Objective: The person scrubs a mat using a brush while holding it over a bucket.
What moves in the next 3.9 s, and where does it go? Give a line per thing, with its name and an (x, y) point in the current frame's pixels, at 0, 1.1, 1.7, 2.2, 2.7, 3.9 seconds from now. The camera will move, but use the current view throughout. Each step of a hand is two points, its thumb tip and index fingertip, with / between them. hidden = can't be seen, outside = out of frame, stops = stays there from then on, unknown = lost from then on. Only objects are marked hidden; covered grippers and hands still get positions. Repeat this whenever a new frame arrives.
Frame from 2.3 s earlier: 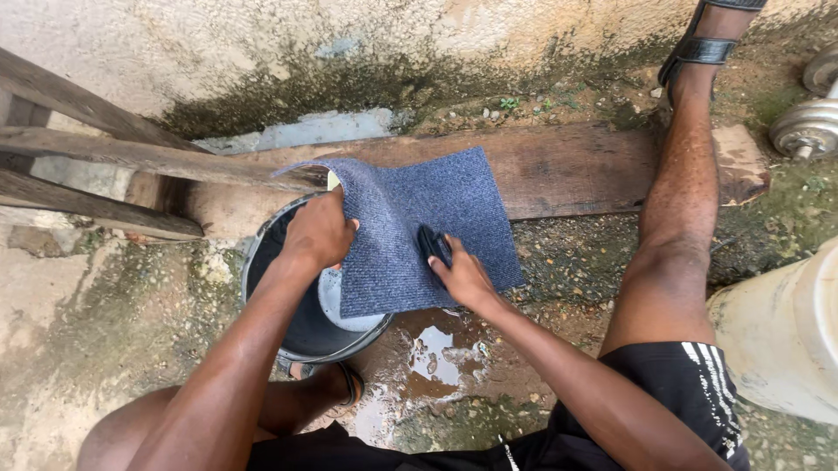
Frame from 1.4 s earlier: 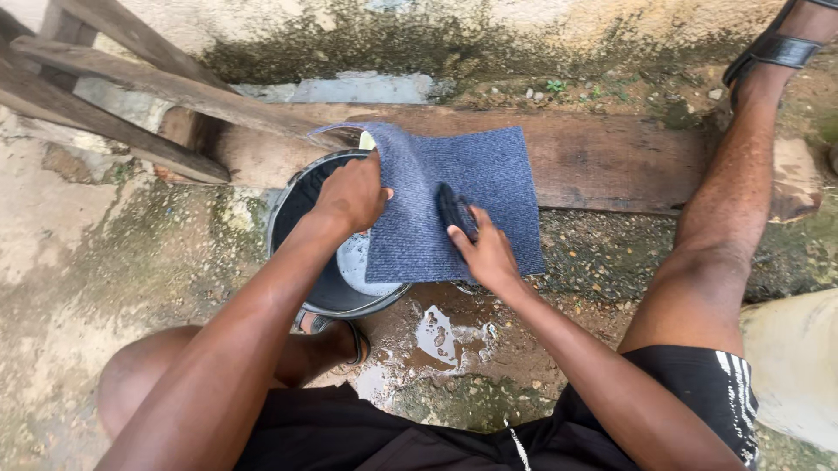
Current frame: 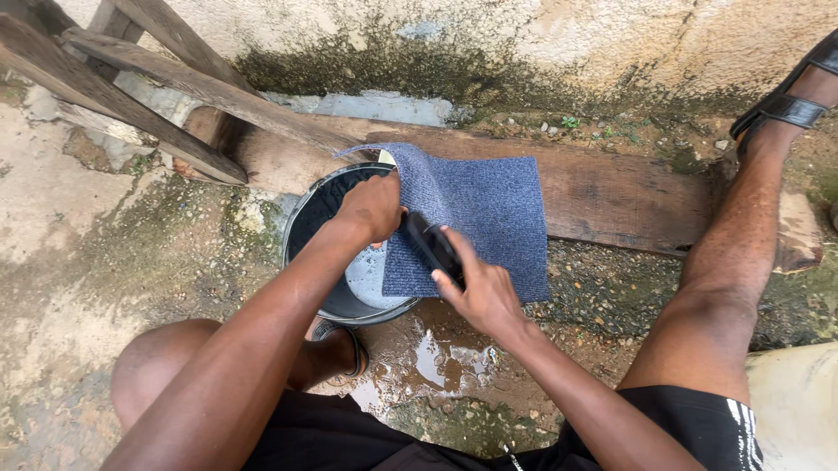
black scrubbing brush: (436, 247) (477, 229) (420, 266) (435, 258) (467, 240) (495, 220)
right hand: (449, 269)/(462, 223) (474, 254)/(489, 238) (447, 284)/(454, 262) (447, 284)/(455, 264) (465, 265)/(476, 251) (493, 241)/(510, 237)

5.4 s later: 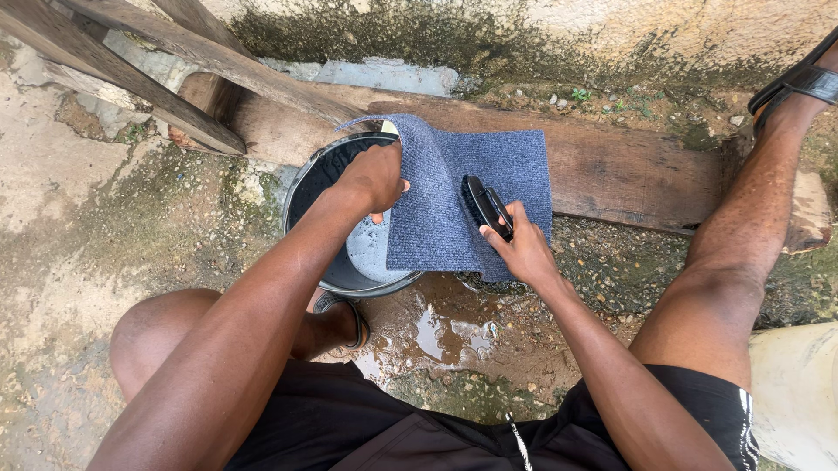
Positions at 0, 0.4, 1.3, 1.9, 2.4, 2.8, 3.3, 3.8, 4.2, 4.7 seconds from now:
black scrubbing brush: (484, 208) (483, 210) (480, 211) (479, 210) (461, 208) (470, 208) (428, 236) (451, 231) (450, 227) (477, 213)
left hand: (406, 187)/(389, 159) (406, 187)/(390, 160) (406, 187)/(390, 157) (406, 186)/(391, 152) (406, 187)/(390, 144) (407, 186)/(394, 150) (406, 184)/(390, 143) stops
right hand: (486, 231)/(501, 222) (484, 231)/(500, 223) (481, 233)/(497, 226) (480, 233)/(496, 226) (465, 239)/(481, 227) (473, 241)/(486, 225) (450, 261)/(462, 242) (467, 254)/(474, 237) (466, 254)/(472, 238) (474, 241)/(485, 228)

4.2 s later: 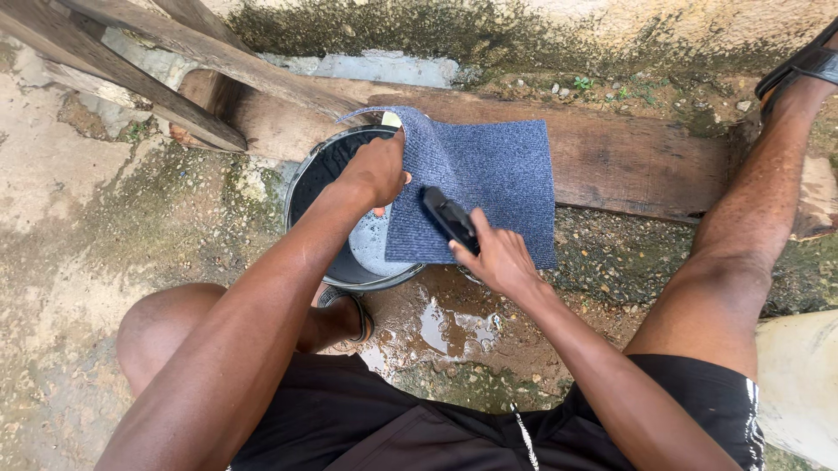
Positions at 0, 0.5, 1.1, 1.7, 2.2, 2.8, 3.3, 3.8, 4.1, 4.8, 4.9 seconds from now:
black scrubbing brush: (450, 218) (477, 204) (440, 225) (475, 207) (467, 207) (479, 212) (459, 216) (445, 227) (461, 203) (477, 192) (456, 201)
right hand: (467, 245)/(473, 229) (475, 231)/(486, 219) (462, 250)/(469, 234) (480, 235)/(491, 219) (478, 244)/(486, 228) (482, 240)/(490, 223) (470, 246)/(480, 231) (468, 249)/(475, 235) (470, 231)/(484, 222) (475, 221)/(488, 211) (465, 233)/(476, 220)

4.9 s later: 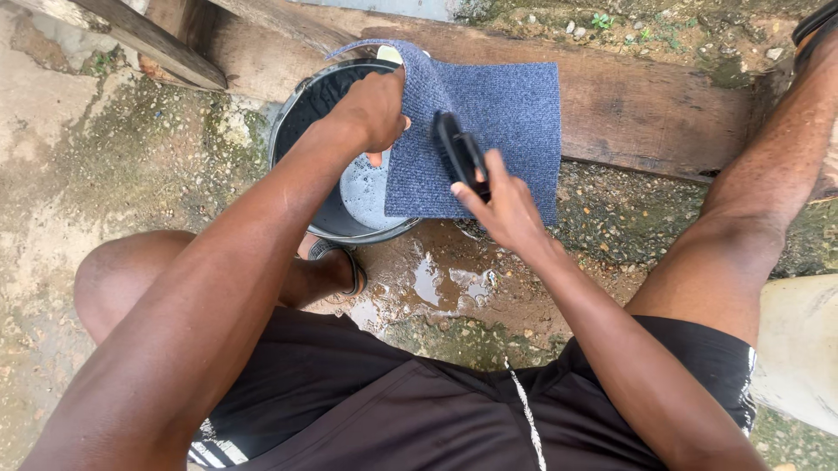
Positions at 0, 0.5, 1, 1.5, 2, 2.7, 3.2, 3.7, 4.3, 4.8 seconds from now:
black scrubbing brush: (461, 154) (445, 176) (484, 156) (452, 166) (431, 199) (440, 182) (462, 114) (440, 118) (440, 139) (434, 154)
left hand: (405, 121)/(390, 73) (410, 125)/(398, 84) (410, 128)/(397, 85) (410, 124)/(398, 86) (407, 124)/(393, 79) (408, 129)/(395, 85) (404, 133)/(382, 72) (391, 107)/(405, 75) (420, 134)/(437, 115) (420, 165)/(428, 139)
right hand: (469, 189)/(482, 176) (460, 204)/(472, 190) (482, 189)/(494, 172) (467, 205)/(477, 187) (454, 220)/(464, 203) (469, 211)/(476, 194) (455, 135)/(474, 142) (436, 145)/(457, 148) (431, 161)/(453, 149) (424, 177)/(445, 149)

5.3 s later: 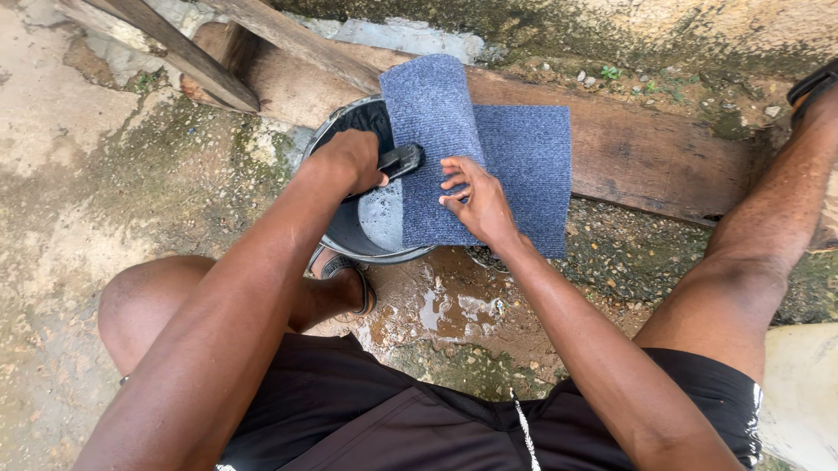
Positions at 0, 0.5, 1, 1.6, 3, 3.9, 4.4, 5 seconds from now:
blue ribbed mat: (474, 157) (492, 153) (522, 158) (509, 174) (487, 174) stops
black scrubbing brush: (392, 166) (373, 169) (405, 190) (375, 165) (464, 145) (471, 157) (453, 181) (483, 176)
left hand: (388, 183)/(367, 164) (378, 183)/(368, 193) (397, 200)/(396, 193) (378, 177)/(367, 171) (430, 151)/(408, 161) (426, 136)/(414, 147) (427, 137)/(412, 152) (427, 137)/(410, 153)
right hand: (439, 203)/(441, 164) (455, 209)/(457, 161) (483, 237)/(488, 178) (467, 234)/(471, 185) (439, 172)/(475, 142) (479, 182)/(499, 146) (466, 196)/(489, 179) (486, 199)/(502, 174)

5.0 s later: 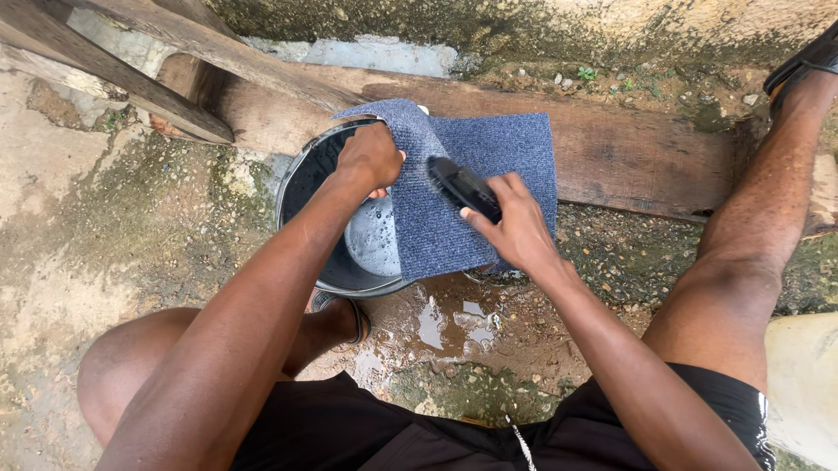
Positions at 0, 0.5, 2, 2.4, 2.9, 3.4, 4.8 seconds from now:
black scrubbing brush: (463, 188) (440, 212) (429, 211) (452, 188) (472, 178) (493, 179) (468, 184)
left hand: (403, 155)/(388, 172) (403, 154)/(390, 172) (403, 152)/(384, 160) (403, 150)/(384, 157) (404, 150)/(385, 155) (401, 147)/(390, 155) (399, 160)/(369, 157)
right hand: (469, 213)/(484, 185) (451, 223)/(452, 177) (439, 229)/(442, 183) (451, 212)/(461, 172) (469, 206)/(480, 164) (482, 198)/(495, 194) (459, 211)/(483, 162)

